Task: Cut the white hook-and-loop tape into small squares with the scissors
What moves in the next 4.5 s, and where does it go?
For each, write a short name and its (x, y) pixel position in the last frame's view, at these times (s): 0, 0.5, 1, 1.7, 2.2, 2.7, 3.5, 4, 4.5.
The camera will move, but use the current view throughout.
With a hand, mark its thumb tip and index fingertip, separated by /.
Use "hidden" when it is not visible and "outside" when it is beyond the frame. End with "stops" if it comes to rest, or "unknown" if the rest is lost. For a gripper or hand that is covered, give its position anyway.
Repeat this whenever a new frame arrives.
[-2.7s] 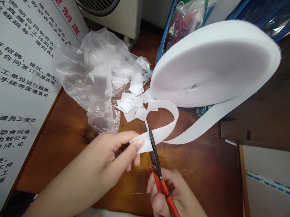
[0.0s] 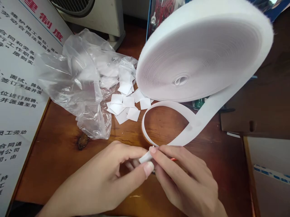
white hook-and-loop tape strip from the roll: (187, 131) (187, 131) (187, 131) (186, 115) (195, 119) (240, 140) (170, 195) (174, 182) (169, 147)
small white tape square: (146, 158) (198, 148) (165, 160) (139, 145) (151, 165) (145, 157) (146, 157) (140, 149) (141, 140)
left hand: (151, 164)/(145, 183) (124, 118)/(117, 133) (162, 158)/(166, 161) (135, 140)/(137, 146) (148, 158)/(149, 162) (144, 149)/(148, 153) (152, 161)/(143, 149) (149, 147)/(145, 144) (143, 133)/(138, 135)
right hand: (161, 157)/(150, 152) (195, 152)/(204, 154) (177, 157)/(175, 159) (196, 125)/(193, 115) (193, 123)/(217, 103) (264, 126)/(271, 94) (156, 161)/(142, 133) (167, 166)/(164, 169) (183, 142)/(176, 127)

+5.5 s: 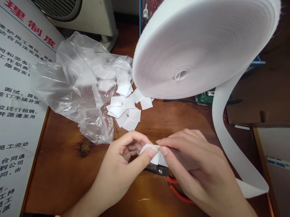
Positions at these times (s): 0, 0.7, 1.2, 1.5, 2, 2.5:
white hook-and-loop tape strip from the roll: (245, 181) (260, 167) (247, 171) (242, 151) (238, 144) (209, 121)
small white tape square: (151, 154) (155, 151) (156, 157) (156, 160) (155, 160) (138, 140)
left hand: (159, 150)/(151, 151) (159, 154)/(163, 145) (161, 163)/(165, 154) (162, 160)/(169, 163) (159, 159)/(161, 170) (144, 138)/(145, 140)
right hand: (165, 146)/(161, 152) (169, 148)/(161, 143) (165, 150)/(165, 164) (168, 153)/(166, 165) (164, 150)/(159, 153) (198, 186)/(183, 171)

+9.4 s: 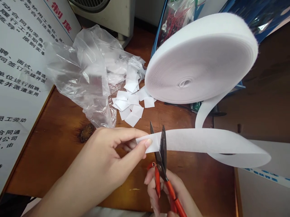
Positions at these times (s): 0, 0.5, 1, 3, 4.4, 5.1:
white hook-and-loop tape strip from the roll: (204, 140) (204, 144) (205, 142) (205, 149) (205, 142) (202, 142)
left hand: (149, 142)/(153, 157) (149, 142)/(150, 157) (148, 142)/(154, 153) (149, 144)/(145, 165) (148, 141)/(151, 156) (148, 141)/(148, 159)

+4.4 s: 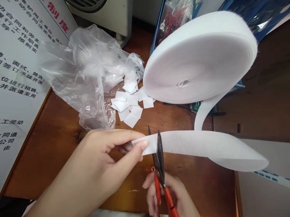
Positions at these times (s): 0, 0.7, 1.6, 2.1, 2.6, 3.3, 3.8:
white hook-and-loop tape strip from the roll: (204, 143) (202, 144) (203, 144) (201, 144) (200, 145) stops
right hand: outside/(143, 190) (150, 215)/(141, 189) (148, 205)/(144, 191) unknown

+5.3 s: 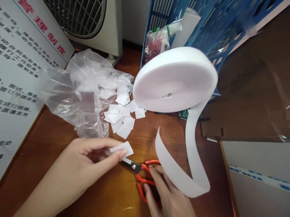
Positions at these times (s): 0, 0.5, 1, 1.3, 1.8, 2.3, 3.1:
white hook-and-loop tape strip from the roll: (188, 184) (188, 184) (188, 184) (152, 165) (172, 197) (171, 168) (171, 171)
small white tape square: (123, 150) (130, 180) (144, 183) (150, 179) (189, 206) (189, 174) (146, 161)
small white tape square: hidden (115, 179) (128, 113) stops
left hand: (130, 152)/(127, 149) (133, 191)/(112, 192) (126, 131)/(114, 102) (131, 150)/(138, 130) (148, 194)/(150, 146) (151, 165)/(146, 172) (153, 170)/(158, 166)
right hand: (151, 184)/(147, 167) (141, 184)/(137, 175) (153, 181)/(148, 182) (157, 171)/(156, 181) (184, 192)/(194, 207) (191, 161)/(192, 172) (153, 155)/(149, 153)

